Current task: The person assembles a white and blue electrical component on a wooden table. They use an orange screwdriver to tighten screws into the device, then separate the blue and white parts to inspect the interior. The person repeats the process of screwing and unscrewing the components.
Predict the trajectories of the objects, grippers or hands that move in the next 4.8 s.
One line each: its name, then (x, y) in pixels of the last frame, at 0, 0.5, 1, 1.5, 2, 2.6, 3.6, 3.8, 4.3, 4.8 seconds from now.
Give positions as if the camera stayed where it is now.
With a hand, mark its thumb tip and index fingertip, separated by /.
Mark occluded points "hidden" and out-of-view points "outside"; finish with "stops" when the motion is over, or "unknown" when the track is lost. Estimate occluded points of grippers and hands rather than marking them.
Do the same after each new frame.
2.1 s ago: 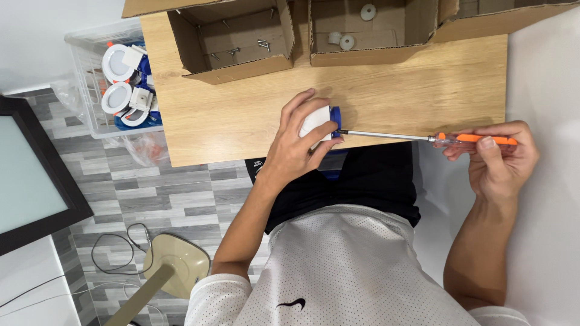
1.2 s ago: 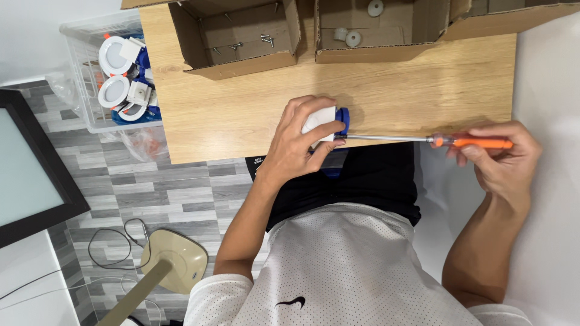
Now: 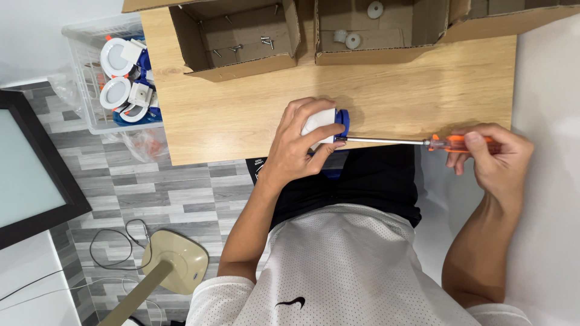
orange-handled screwdriver: (425, 142) (425, 139) (425, 142) (425, 143) (424, 146) (424, 144) (428, 142) (427, 143) (431, 145) (437, 151)
left hand: (343, 138)/(342, 129) (344, 138)/(342, 129) (344, 137)/(340, 130) (344, 137)/(341, 130) (344, 137)/(341, 130) (345, 137)/(342, 130) (334, 137)/(341, 131) (335, 137)/(341, 130) (337, 135)/(340, 131) (337, 133)/(335, 140)
right hand: (468, 131)/(458, 141) (445, 156)/(469, 128) (455, 152)/(473, 142) (463, 144)/(471, 134) (468, 134)/(461, 141) (469, 132)/(457, 134) (462, 149)/(479, 139) (459, 149)/(467, 131) (464, 157)/(484, 146) (466, 171)/(484, 180)

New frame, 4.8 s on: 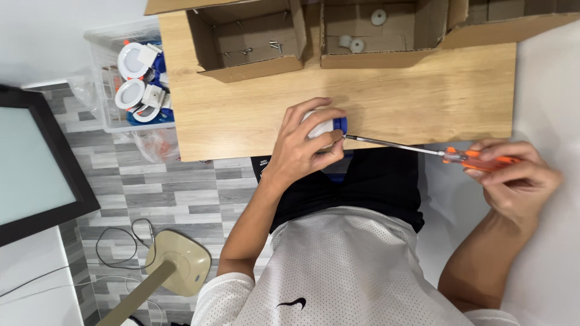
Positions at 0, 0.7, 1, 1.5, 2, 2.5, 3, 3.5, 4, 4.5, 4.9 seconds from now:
orange-handled screwdriver: (439, 153) (452, 135) (450, 136) (445, 139) (430, 149) (426, 148) stops
small metal screw: (344, 137) (270, 29) hidden hidden hidden hidden hidden hidden hidden hidden hidden
left hand: (341, 132)/(338, 138) (268, 34)/(257, 35) (328, 128)/(313, 101) (344, 134)/(336, 112) (342, 144)/(339, 129) (339, 142)/(341, 129) stops
right hand: (468, 172)/(485, 181) (488, 153)/(510, 146) (498, 151)/(509, 140) (496, 148)/(502, 141) (479, 155)/(486, 149) (475, 152)/(479, 145) (470, 143)/(468, 147) (453, 160)/(462, 139) (447, 162)/(464, 154) (451, 161)/(469, 154) (452, 155)/(460, 147)

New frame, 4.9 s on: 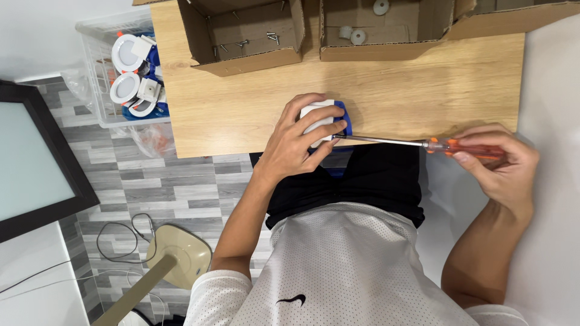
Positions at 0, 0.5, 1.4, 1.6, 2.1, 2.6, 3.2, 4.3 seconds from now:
orange-handled screwdriver: (424, 144) (424, 147) (425, 144) (424, 147) (436, 145) (447, 140) (431, 112) (419, 97)
small metal screw: hidden (334, 136) (335, 136) (334, 136) (343, 133) (344, 134) (246, 25) hidden
left hand: (337, 136)/(344, 126) (335, 134)/(342, 126) (333, 134)/(342, 127) (333, 134)/(341, 129) (340, 132)/(341, 132) (344, 138)/(341, 137) (254, 29)/(244, 41) (326, 138)/(334, 101)
right hand: (455, 152)/(464, 143) (452, 155)/(460, 143) (469, 151)/(467, 133) (466, 144)/(469, 142) (482, 156)/(494, 149) (501, 148)/(510, 143) (461, 127)/(481, 123) (332, 148)/(342, 97)

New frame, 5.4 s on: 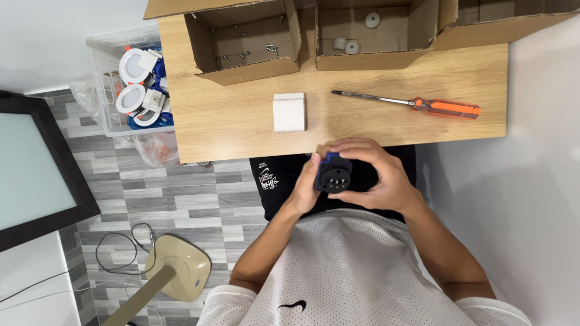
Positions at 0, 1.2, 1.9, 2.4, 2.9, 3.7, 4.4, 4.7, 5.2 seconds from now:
orange-handled screwdriver: (409, 103) (409, 103) (409, 103) (402, 114) (373, 190) (358, 197) (359, 190) (360, 192) (357, 202)
blue socket with black terminal block: (333, 174) (312, 156) (325, 163) (325, 165) (317, 156) (316, 157) (310, 154) (317, 156) (319, 158)
left hand: (314, 150)/(344, 151) (290, 147)/(322, 142) (319, 173)/(321, 148) (342, 179)/(337, 147) (345, 160)/(321, 135) (334, 144)/(320, 138) (327, 141)/(315, 137) (332, 141)/(320, 137) (333, 143)/(322, 136)
right hand: (329, 194)/(341, 153) (428, 130)/(417, 136) (438, 80)/(438, 79) (399, 111)/(396, 104) (377, 196)/(364, 170) (361, 199)/(346, 180) (360, 193)/(345, 176) (360, 192)/(347, 178) (358, 205)/(342, 182)

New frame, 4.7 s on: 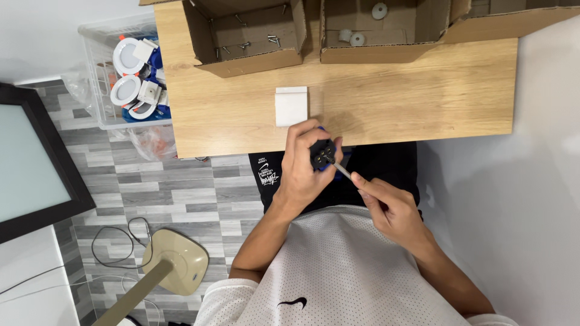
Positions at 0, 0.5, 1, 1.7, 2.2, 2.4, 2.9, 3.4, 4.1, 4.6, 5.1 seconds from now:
orange-handled screwdriver: (364, 190) (362, 201) (360, 199) (363, 197) (356, 204) (378, 195) (416, 129) (405, 107) stops
blue socket with black terminal block: (323, 154) (325, 155) (325, 155) (326, 152) (327, 159) (304, 148) (311, 155) (306, 163) (337, 153) (345, 172) (345, 174)
left hand: (338, 138)/(327, 133) (338, 140)/(328, 133) (339, 140)/(329, 134) (335, 139)/(329, 132) (342, 144)/(333, 137) (335, 142)/(305, 128) (328, 178)/(309, 130) (280, 146)/(310, 142) (318, 147)/(339, 120) (320, 155)/(360, 149) (326, 156)/(361, 153)
right hand: (364, 190)/(351, 175) (361, 203)/(346, 180) (358, 200)/(346, 178) (361, 194)/(348, 176) (360, 206)/(344, 184) (373, 191)/(358, 172) (409, 125)/(391, 115) (396, 102)/(374, 102) (335, 177)/(339, 152) (372, 178)/(357, 153) (374, 180)/(365, 160)

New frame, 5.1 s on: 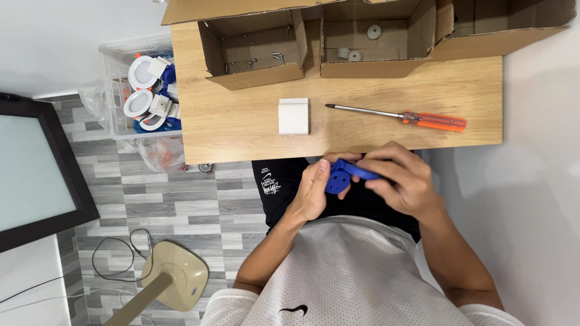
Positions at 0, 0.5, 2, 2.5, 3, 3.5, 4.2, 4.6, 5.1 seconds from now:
blue socket with black terminal block: (342, 177) (343, 177) (347, 168) stops
left hand: (323, 161)/(357, 158) (325, 162)/(362, 160) (354, 187)/(343, 138) (353, 187)/(344, 140) (355, 184)/(351, 150) (360, 183)/(346, 141) (354, 182)/(353, 145) (352, 178)/(346, 141) (356, 185)/(349, 148)
right hand: (367, 181)/(360, 163) (365, 189)/(354, 166) (365, 175)/(368, 151) (366, 160)/(366, 152) (371, 164)/(366, 144) (372, 168)/(369, 148) (351, 183)/(364, 143) (348, 184)/(365, 139) (348, 182)/(362, 146)

